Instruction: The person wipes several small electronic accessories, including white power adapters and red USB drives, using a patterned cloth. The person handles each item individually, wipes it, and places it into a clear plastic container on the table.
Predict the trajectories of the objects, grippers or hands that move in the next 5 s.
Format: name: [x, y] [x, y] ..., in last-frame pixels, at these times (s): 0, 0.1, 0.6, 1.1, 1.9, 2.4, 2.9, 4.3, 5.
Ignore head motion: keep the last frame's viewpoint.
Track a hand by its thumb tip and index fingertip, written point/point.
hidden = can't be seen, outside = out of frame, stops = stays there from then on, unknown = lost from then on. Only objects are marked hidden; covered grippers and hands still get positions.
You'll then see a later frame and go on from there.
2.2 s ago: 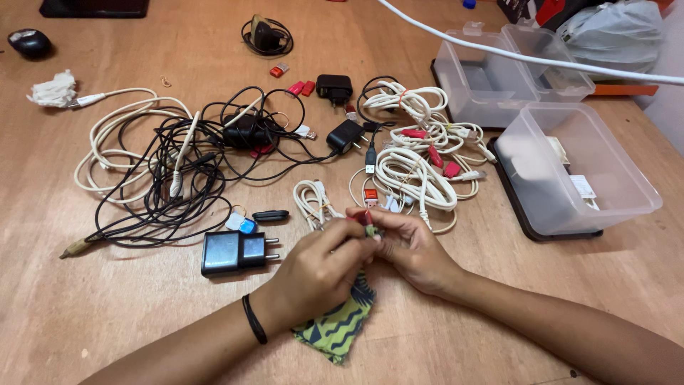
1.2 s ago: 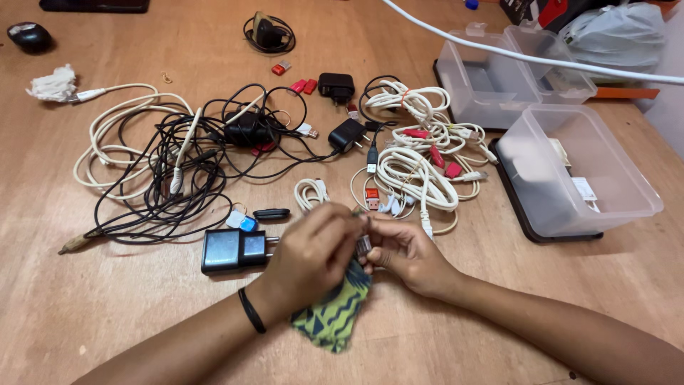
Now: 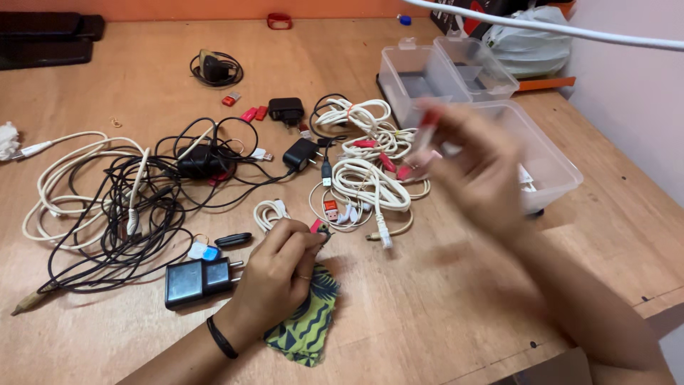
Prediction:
green and navy patterned cloth: [306, 324] [305, 324] [305, 322] [305, 327] [301, 341] [297, 371] [305, 338] [310, 346] [310, 333]
small red and silver USB drive: [425, 129] [474, 97] hidden hidden hidden hidden hidden hidden hidden
orange-red and white USB drive: [331, 209] [331, 209] [331, 209] [331, 209] [330, 205] [346, 219] hidden hidden [335, 273]
left hand: [315, 248]/[320, 239] [316, 250]/[322, 239] [318, 250]/[324, 240] [321, 259]/[329, 248] [331, 282]/[336, 272] [340, 333]/[354, 312] [329, 273]/[336, 254] [340, 297]/[348, 277] [318, 264]/[328, 249]
right hand: [422, 159]/[424, 112] [473, 118]/[479, 82] [517, 178]/[503, 174] [442, 142]/[434, 131] [337, 222]/[322, 205] [361, 218]/[342, 213] [348, 275]/[334, 253] [351, 281]/[335, 249] [344, 283]/[336, 244]

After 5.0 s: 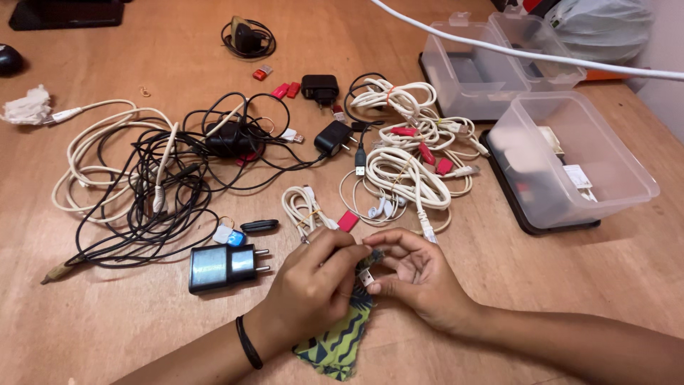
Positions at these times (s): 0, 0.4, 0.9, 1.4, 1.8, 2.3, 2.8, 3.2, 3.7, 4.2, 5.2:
green and navy patterned cloth: [338, 338] [338, 339] [338, 339] [334, 341] [334, 339] [336, 342] [334, 340] [337, 347] [336, 350] [335, 352] [333, 334]
orange-red and white USB drive: [367, 275] [367, 280] [366, 280] [368, 277] [368, 274] [368, 276] [368, 273] [367, 286] hidden hidden [584, 138]
left hand: [350, 265]/[363, 250] [350, 271]/[366, 254] [349, 269]/[363, 252] [354, 276]/[365, 256] [349, 272]/[362, 250] [351, 274]/[363, 251] [350, 271]/[360, 249] [360, 283]/[367, 258] [371, 291]/[371, 269] [366, 290]/[371, 271] [350, 265]/[365, 249]
right hand: [375, 286]/[368, 243] [374, 285]/[366, 250] [372, 285]/[366, 251] [373, 283]/[364, 247] [374, 280]/[367, 245] [375, 283]/[368, 245] [375, 284]/[370, 245] [374, 293]/[369, 252] [375, 291]/[370, 248] [375, 289]/[369, 248] [590, 147]/[572, 121]

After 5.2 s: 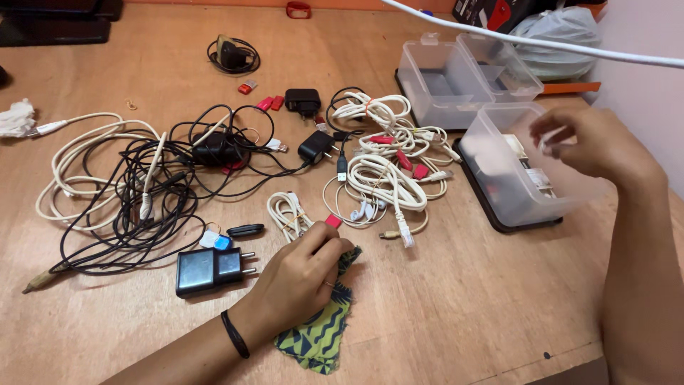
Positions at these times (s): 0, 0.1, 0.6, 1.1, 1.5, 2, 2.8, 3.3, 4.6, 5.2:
green and navy patterned cloth: [318, 330] [318, 332] [316, 335] [308, 372] [309, 376] [315, 345] [318, 326] [321, 329] [317, 331] [323, 331]
orange-red and white USB drive: [543, 142] [533, 158] hidden hidden hidden hidden hidden hidden hidden hidden
pinkish-red USB drive: [333, 221] [333, 221] [333, 221] [333, 221] [331, 235] [340, 240] [346, 257] [342, 229] stops
left hand: [334, 264]/[348, 248] [334, 264]/[348, 248] [336, 266]/[346, 253] [349, 337]/[349, 324] [350, 343]/[350, 330] [331, 271]/[342, 257] [328, 255]/[335, 232] [329, 269]/[350, 250] [335, 269]/[337, 257] [347, 277]/[351, 262]
right hand: [550, 151]/[533, 128] [548, 160]/[526, 143] [528, 131]/[513, 114] [353, 197]/[337, 182] [337, 235]/[310, 216] [345, 260]/[337, 235] [348, 268]/[342, 230] [351, 256]/[341, 216] [356, 257]/[346, 218] [358, 262]/[344, 223]

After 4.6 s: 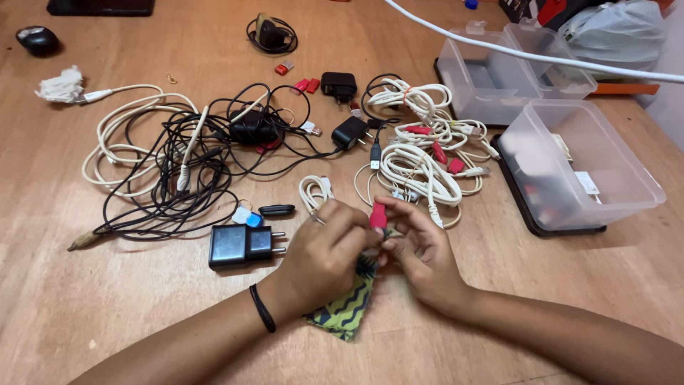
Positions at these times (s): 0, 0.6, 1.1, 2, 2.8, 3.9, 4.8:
left hand: [368, 248]/[371, 236] [379, 257]/[385, 242] [377, 258]/[386, 242] [384, 255]/[380, 237] [376, 245]/[375, 240] [370, 236]/[373, 233] [366, 241]/[372, 234]

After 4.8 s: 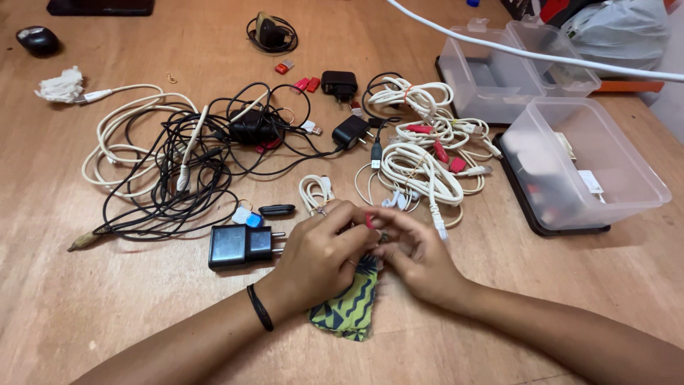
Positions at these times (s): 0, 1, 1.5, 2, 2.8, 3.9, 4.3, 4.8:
green and navy patterned cloth: [348, 304] [348, 306] [349, 301] [352, 291] [356, 312] [351, 320] [352, 307] [351, 306]
pinkish-red USB drive: [370, 222] hidden hidden [369, 235] [371, 238] [366, 266] [564, 152] hidden
left hand: [364, 245]/[370, 238] [363, 245]/[370, 240] [364, 241]/[365, 236] [358, 228]/[365, 222] [360, 234]/[357, 225] [365, 246]/[368, 242] [358, 231]/[359, 227] [361, 230]/[363, 226]
right hand: [379, 250]/[368, 211] [376, 257]/[363, 220] [379, 255]/[366, 217] [380, 253]/[368, 216] [372, 261]/[366, 207] [364, 283]/[364, 264] [550, 179]/[552, 132] [594, 187]/[566, 161]

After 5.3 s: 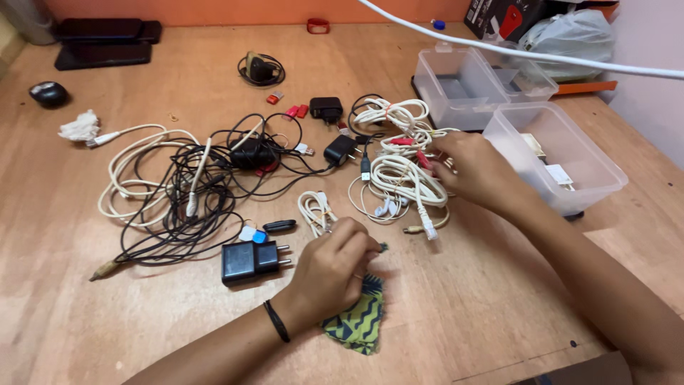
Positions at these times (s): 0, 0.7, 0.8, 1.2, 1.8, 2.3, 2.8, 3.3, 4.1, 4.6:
green and navy patterned cloth: [357, 318] [357, 311] [358, 313] [353, 303] [354, 305] [356, 315] [353, 310] [352, 308] [351, 303] [349, 299]
pinkish-red USB drive: [424, 160] [365, 231] [368, 233] [361, 246] [368, 226] [362, 228] [363, 225] [369, 227] stops
left hand: [366, 257]/[371, 249] [364, 248]/[363, 237] [363, 249]/[361, 238] [353, 229]/[346, 223] [362, 258]/[373, 247] [366, 264]/[378, 253] [363, 255]/[373, 248] [357, 252]/[366, 247] [359, 242]/[362, 234] [358, 239]/[361, 231]
right hand: [433, 164]/[427, 151] [379, 239]/[369, 218] [380, 242]/[364, 225] [367, 261]/[355, 220] [378, 245]/[364, 215] [374, 258]/[359, 226] [374, 252]/[360, 222] [375, 253]/[364, 219] [377, 249]/[370, 215] [375, 251]/[370, 215]

